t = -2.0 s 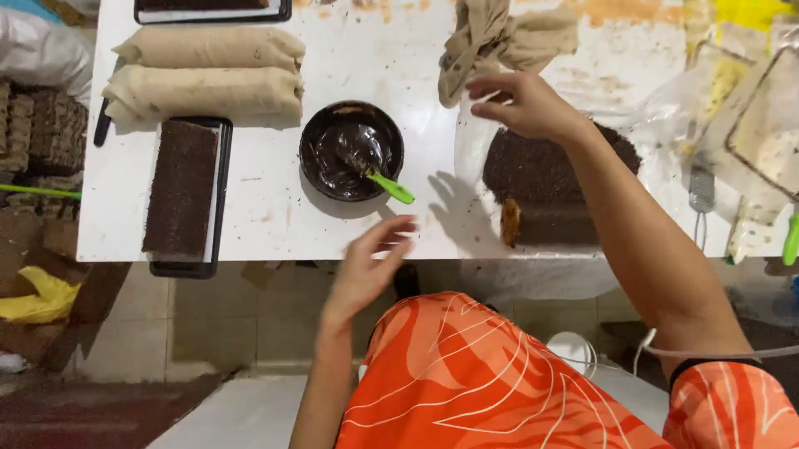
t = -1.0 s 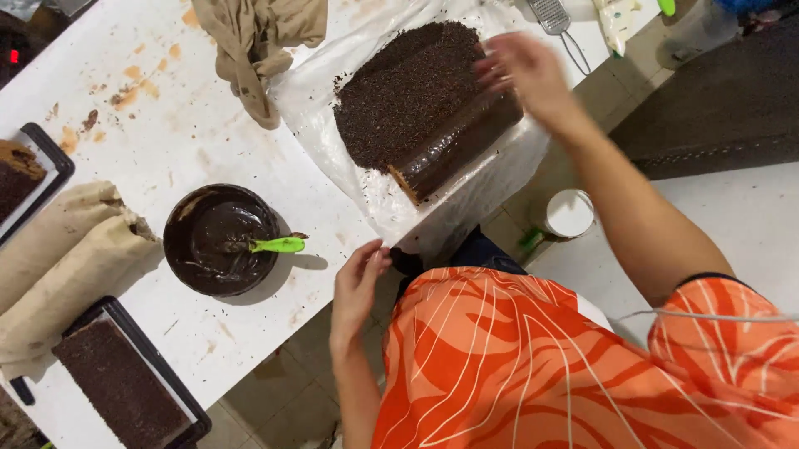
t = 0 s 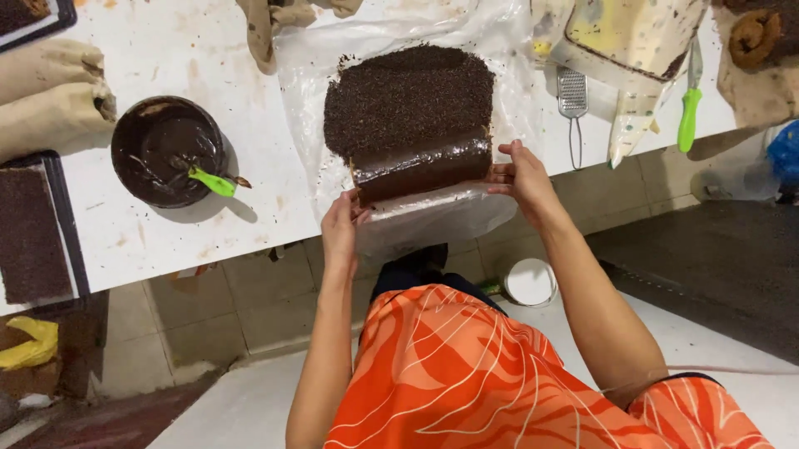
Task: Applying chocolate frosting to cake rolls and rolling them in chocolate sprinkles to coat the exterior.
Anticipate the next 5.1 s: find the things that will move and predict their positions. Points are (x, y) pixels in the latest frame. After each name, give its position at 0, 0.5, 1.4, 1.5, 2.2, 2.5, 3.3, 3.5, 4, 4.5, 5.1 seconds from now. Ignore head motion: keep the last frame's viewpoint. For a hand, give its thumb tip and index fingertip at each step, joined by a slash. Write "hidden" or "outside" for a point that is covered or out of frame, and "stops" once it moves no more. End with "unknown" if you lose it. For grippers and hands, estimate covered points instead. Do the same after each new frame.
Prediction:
chocolate-coated cake roll: (421, 168) (412, 109) (410, 112) (408, 91) (401, 100) (403, 110) (408, 106) (411, 144) (407, 134) (410, 143) (408, 161)
left hand: (342, 193)/(353, 189) (337, 134)/(327, 119) (411, 144)/(383, 94) (393, 99)/(376, 67) (382, 105)/(369, 77) (389, 133)/(371, 97) (381, 114)/(372, 87) (387, 181)/(374, 141) (386, 168)/(370, 129) (383, 156)/(365, 118) (387, 185)/(369, 150)
right hand: (520, 139)/(501, 147) (510, 77)/(511, 69) (427, 124)/(433, 81) (423, 87)/(428, 57) (424, 98)/(430, 70) (425, 118)/(430, 80) (427, 104)/(430, 82) (434, 160)/(437, 117) (434, 154)/(437, 115) (445, 144)/(450, 111) (444, 147)/(441, 130)

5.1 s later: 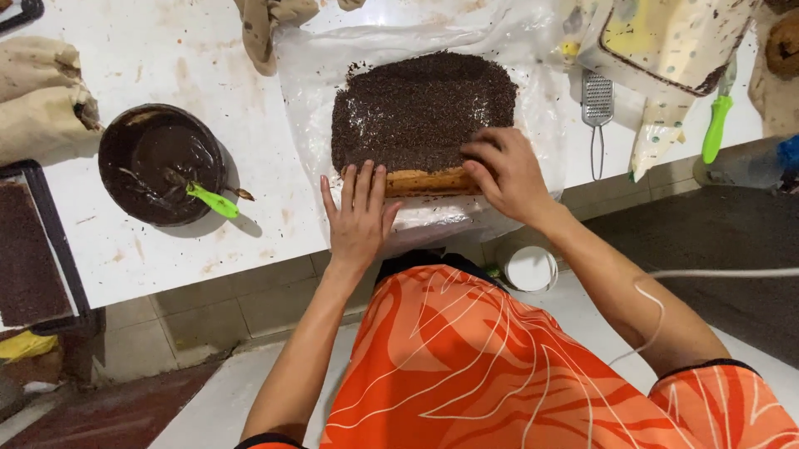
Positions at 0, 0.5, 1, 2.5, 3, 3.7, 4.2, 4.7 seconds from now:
chocolate-coated cake roll: (422, 171) (427, 169) (428, 139) (430, 166) (437, 171) (434, 177) (428, 172) (429, 167)
left hand: (402, 201)/(383, 165) (396, 202)/(397, 133) (397, 167)/(397, 126) (358, 137)/(358, 143) (368, 157)/(362, 156) (358, 169)/(362, 162) (332, 154)/(365, 160) (347, 149)/(368, 154)
right hand: (465, 164)/(460, 143) (450, 206)/(452, 143) (458, 158)/(450, 121) (521, 132)/(510, 117) (497, 130)/(495, 132) (502, 143)/(498, 144) (506, 108)/(481, 127) (510, 111)/(485, 128)

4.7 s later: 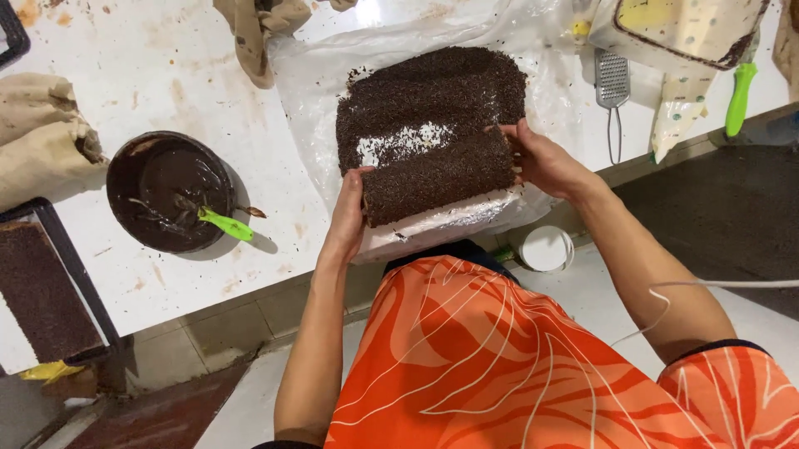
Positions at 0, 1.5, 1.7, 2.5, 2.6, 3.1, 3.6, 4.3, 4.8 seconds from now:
chocolate-coated cake roll: (437, 176) (430, 179) (440, 171) (609, 129) (644, 121) outside (793, 62) (797, 60) outside
left hand: (352, 167)/(373, 166) (376, 168)/(399, 163) (397, 166)/(418, 159) (659, 110)/(649, 109) (729, 82)/(646, 99) outside outside outside outside
right hand: (518, 114)/(491, 128) (539, 133)/(516, 136) (564, 119)/(529, 120) outside/(760, 58) outside outside outside outside outside

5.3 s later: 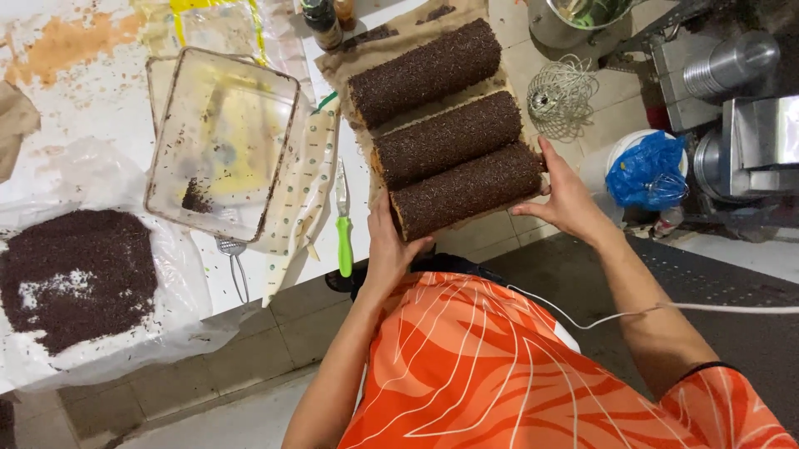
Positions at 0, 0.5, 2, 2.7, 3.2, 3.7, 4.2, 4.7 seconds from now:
chocolate-coated cake roll: (466, 191) (465, 191) (477, 178) stops
clear plastic sheet: (87, 277) (87, 277) (87, 277) (87, 277) (87, 277) (37, 296) stops
pile of chocolate sprinkles: (79, 277) (79, 277) (79, 277) (79, 277) (79, 277) outside outside outside
left hand: (432, 239)/(383, 185) (432, 235)/(379, 182) (404, 243)/(381, 218) (72, 340)/(25, 326) outside outside outside (29, 367)/outside
right hand: (510, 205)/(541, 132) (508, 203)/(537, 135) (539, 125)/(539, 105) (92, 311)/(62, 302) (130, 271)/(150, 248) (105, 255)/(114, 251) (124, 265)/(111, 253) (147, 324)/(170, 303)

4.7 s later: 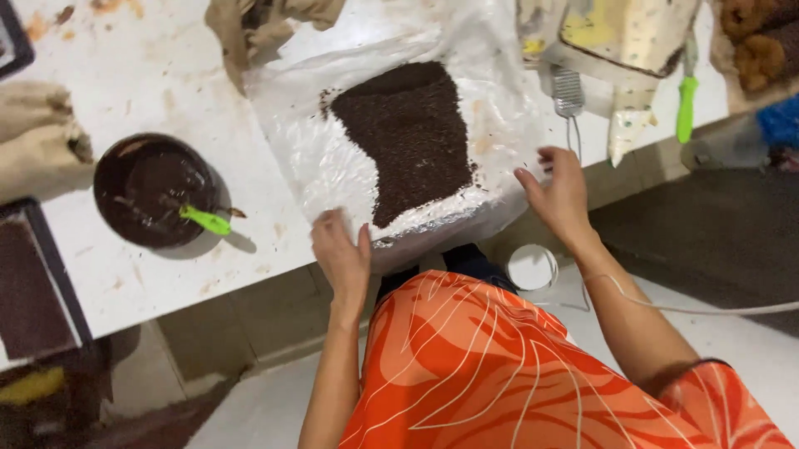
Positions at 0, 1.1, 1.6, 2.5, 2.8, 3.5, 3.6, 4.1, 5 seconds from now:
pile of chocolate sprinkles: (406, 137) (406, 137) (393, 114) (404, 118) (404, 107) (407, 114) (407, 115) (416, 115) (417, 119)
left hand: (363, 226)/(338, 209) (320, 226)/(297, 216) (419, 155)/(406, 117) (403, 145)/(381, 111) (421, 147)/(405, 113) (424, 151)/(399, 120) (438, 149)/(414, 117) (438, 152)/(418, 121) (409, 136)/(377, 110)
right hand: (514, 172)/(537, 152) (530, 141)/(543, 122) (414, 151)/(403, 110) (429, 129)/(430, 87) (421, 153)/(414, 110) (439, 137)/(441, 92) (441, 142)/(440, 97) (448, 172)/(434, 127) (414, 153)/(400, 109)

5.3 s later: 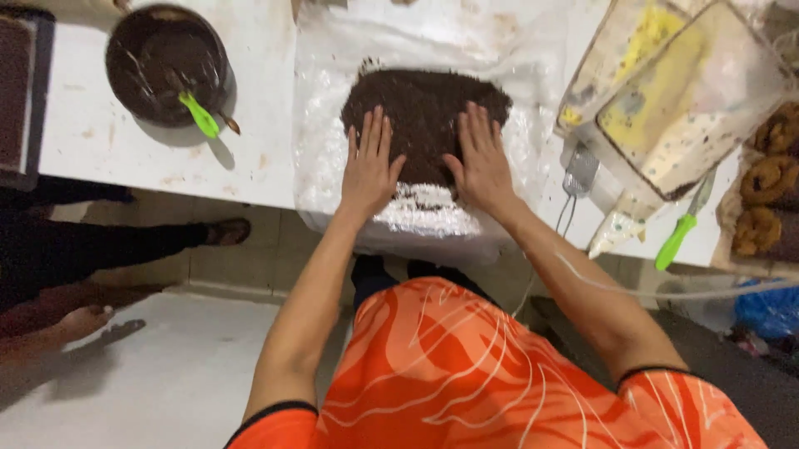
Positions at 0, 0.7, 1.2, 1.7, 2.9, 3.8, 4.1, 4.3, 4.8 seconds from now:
pile of chocolate sprinkles: (424, 122) (427, 124) (417, 116) (401, 121) (403, 130) (389, 140) stops
left hand: (407, 157)/(390, 121) (333, 112)/(338, 98) (370, 163)/(369, 127) (396, 152)/(399, 142) (452, 137)/(467, 121) (276, 257)/(315, 233) (141, 272)/(181, 254) (94, 247)/(131, 230) (91, 243)/(119, 237)
right hand: (442, 159)/(461, 118) (368, 172)/(378, 127) (406, 138)/(430, 103) (457, 134)/(455, 106) (471, 154)/(482, 102) (453, 205)/(458, 196) (375, 253)/(375, 239) (381, 253)/(390, 238) (308, 264)/(320, 252)

